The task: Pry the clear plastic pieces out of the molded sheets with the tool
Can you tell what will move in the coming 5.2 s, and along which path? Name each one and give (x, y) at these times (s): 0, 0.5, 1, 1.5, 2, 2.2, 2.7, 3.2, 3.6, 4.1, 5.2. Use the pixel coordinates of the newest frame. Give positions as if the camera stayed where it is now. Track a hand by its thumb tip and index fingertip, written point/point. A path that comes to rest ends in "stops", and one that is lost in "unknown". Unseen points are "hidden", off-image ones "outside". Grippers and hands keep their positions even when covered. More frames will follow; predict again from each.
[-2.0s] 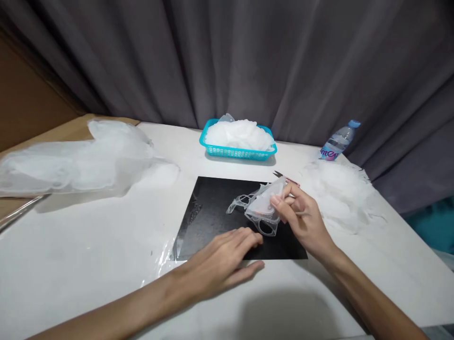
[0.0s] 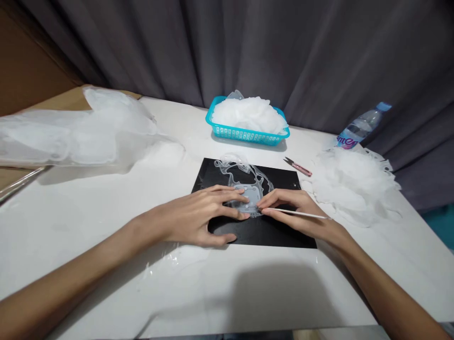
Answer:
white-handled craft knife: (294, 212) (288, 222) (285, 222) (285, 227) (286, 228) (288, 227) (280, 253) (272, 238) (281, 236) (321, 199) (271, 218)
clear plastic piece: (248, 199) (246, 199) (245, 198) (245, 199) (245, 199) (245, 200) (244, 198) (240, 185) (242, 190) (269, 171) (236, 217)
stringy clear plastic trim: (243, 170) (243, 170) (243, 170) (243, 170) (243, 170) (243, 170) (243, 170) (243, 170) (240, 170) (249, 182) (249, 181)
left hand: (231, 238)/(252, 219) (224, 232)/(251, 220) (225, 226)/(250, 220) (223, 227)/(250, 220) (221, 225)/(251, 218) (220, 226)/(251, 219) (222, 221)/(248, 220) (246, 198)/(242, 210) (246, 200)/(238, 213) (243, 187)/(222, 214) (253, 210)/(249, 214)
right hand: (266, 210)/(262, 212) (260, 220)/(251, 219) (259, 220)/(250, 219) (260, 224)/(248, 221) (262, 223)/(250, 222) (265, 223)/(254, 222) (255, 223)/(244, 217) (253, 209)/(246, 194) (268, 200)/(253, 188) (292, 177)/(279, 172) (255, 209)/(255, 214)

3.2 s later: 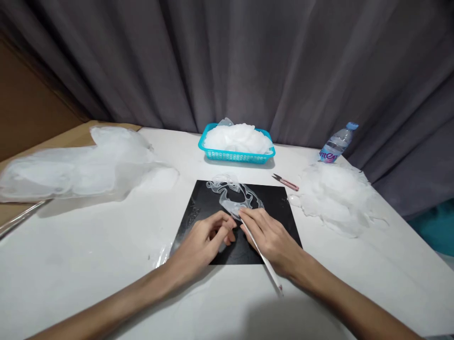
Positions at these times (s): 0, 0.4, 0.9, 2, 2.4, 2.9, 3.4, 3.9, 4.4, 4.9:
white-handled craft knife: (262, 257) (269, 254) (301, 216) (261, 237) (259, 248) (267, 239) (257, 261) (264, 248) (260, 234) (255, 259)
clear plastic piece: (231, 206) (232, 211) (254, 193) (228, 238) (226, 242) (226, 239) (223, 243) (226, 241) (232, 243) (232, 239)
stringy clear plastic trim: (235, 190) (231, 191) (240, 202) (241, 201) (240, 203) (242, 204) (243, 206) stops
left hand: (236, 218)/(234, 230) (237, 221)/(230, 233) (232, 209)/(214, 235) (243, 230)/(240, 234) (243, 234)/(240, 240) (243, 235)/(239, 235) (240, 239)/(238, 243) (240, 241)/(237, 241) (240, 228)/(241, 240) (241, 268)/(246, 273)
right hand: (244, 229)/(236, 215) (256, 219)/(242, 209) (275, 197)/(264, 193) (246, 228)/(246, 233) (246, 231)/(247, 237) (243, 232)/(245, 237) (246, 235)/(246, 242) (246, 237)/(248, 243) (242, 227)/(244, 233) (247, 229)/(245, 235)

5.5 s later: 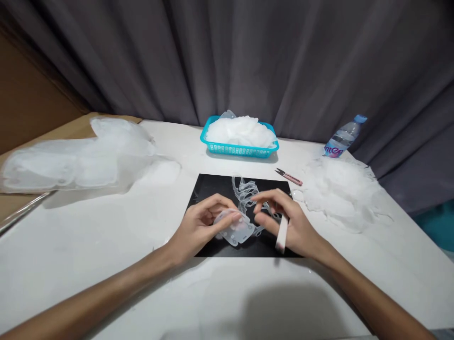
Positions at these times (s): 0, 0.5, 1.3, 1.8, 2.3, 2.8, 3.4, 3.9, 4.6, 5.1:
white-handled craft knife: (282, 232) (279, 239) (272, 238) (275, 218) (359, 170) (280, 196) (278, 194) (266, 201) (265, 215) (269, 220)
clear plastic piece: (235, 228) (242, 219) (238, 230) (221, 221) (220, 217) (228, 167) (211, 122) (219, 113) hidden hidden
left hand: (241, 215)/(237, 215) (237, 223)/(234, 219) (238, 225)/(238, 217) (227, 213)/(228, 209) (226, 205)/(226, 203) (222, 160)/(225, 159) (220, 109)/(216, 106) (227, 112)/(224, 109) (196, 91)/(202, 109) (178, 139)/(174, 129)
right hand: (256, 214)/(254, 202) (257, 218)/(254, 203) (256, 216)/(254, 213) (270, 199)/(271, 202) (355, 171)/(372, 153) (282, 181)/(278, 177) (280, 180)/(277, 178) (266, 187)/(265, 187) (261, 194)/(263, 205) (263, 200)/(264, 212)

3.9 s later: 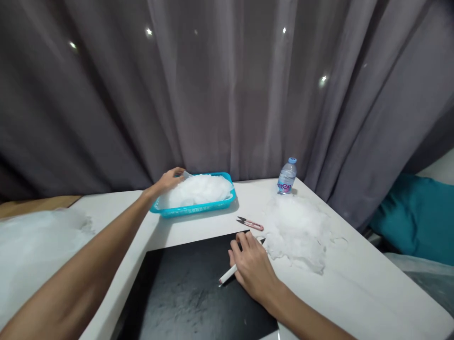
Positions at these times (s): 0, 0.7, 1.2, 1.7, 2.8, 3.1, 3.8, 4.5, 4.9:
white-handled craft knife: (233, 270) (231, 293) (237, 299) (236, 297) outside (233, 333) (245, 291) (244, 319) (254, 279)
translucent molded plastic sheet: (32, 264) (32, 264) (32, 264) outside hidden outside outside outside outside
left hand: (189, 175)/(187, 173) (149, 173)/(160, 181) (128, 224)/(126, 212) (34, 243)/(34, 241) (154, 235)/(160, 242) (176, 240)/(171, 254) (189, 286)/(194, 279) outside/(231, 306) outside/(225, 306)
right hand: (232, 252)/(231, 252) (224, 266)/(229, 279) (227, 273)/(232, 289) (227, 272)/(234, 289) (203, 330)/(200, 276) (207, 316)/(212, 258) (228, 270)/(226, 260) (224, 335)/(219, 305) (234, 290)/(226, 272)

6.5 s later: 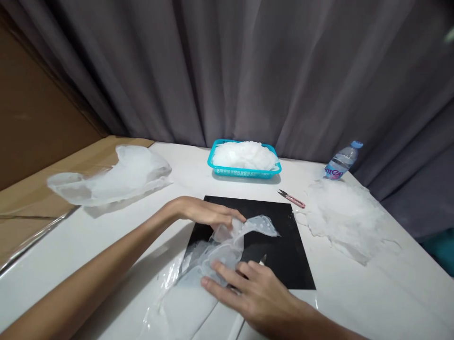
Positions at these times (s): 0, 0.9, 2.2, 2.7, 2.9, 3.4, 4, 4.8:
white-handled craft knife: (251, 287) (278, 307) (309, 229) (291, 221) (295, 232) (288, 235) (287, 239) (290, 244)
translucent molded plastic sheet: (213, 267) (231, 265) (236, 261) (239, 258) stops
clear plastic piece: hidden (263, 226) (258, 216) stops
left hand: (234, 231)/(247, 224) (237, 217)/(228, 222) (257, 233)/(258, 220) (259, 241)/(263, 216) stops
right hand: (230, 294)/(208, 284) (256, 275)/(270, 291) (303, 215)/(277, 218) (265, 225)/(266, 224) (268, 227)/(266, 228) (266, 232)/(261, 232) stops

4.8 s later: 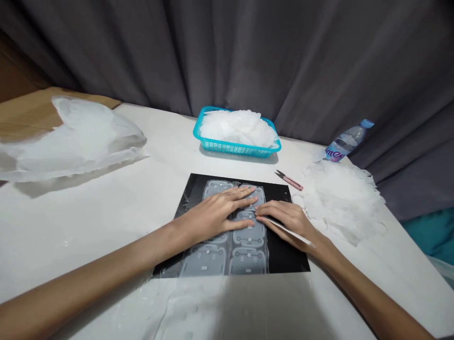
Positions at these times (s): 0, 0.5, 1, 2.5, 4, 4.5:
white-handled craft knife: (287, 230) (285, 245) (306, 214) (284, 224) (276, 229) (288, 225)
clear plastic piece: (253, 195) (253, 195) (261, 187) (242, 208) (244, 216) (246, 209)
left hand: (253, 226)/(260, 199) (252, 225)/(256, 186) (258, 208)/(254, 209) (258, 206)/(245, 205) (261, 218)/(253, 219) (257, 201)/(253, 208)
right hand: (261, 220)/(254, 219) (259, 211)/(249, 203) (281, 192)/(271, 189) (261, 211)/(256, 204) (265, 207)/(264, 211) (266, 206)/(268, 220)

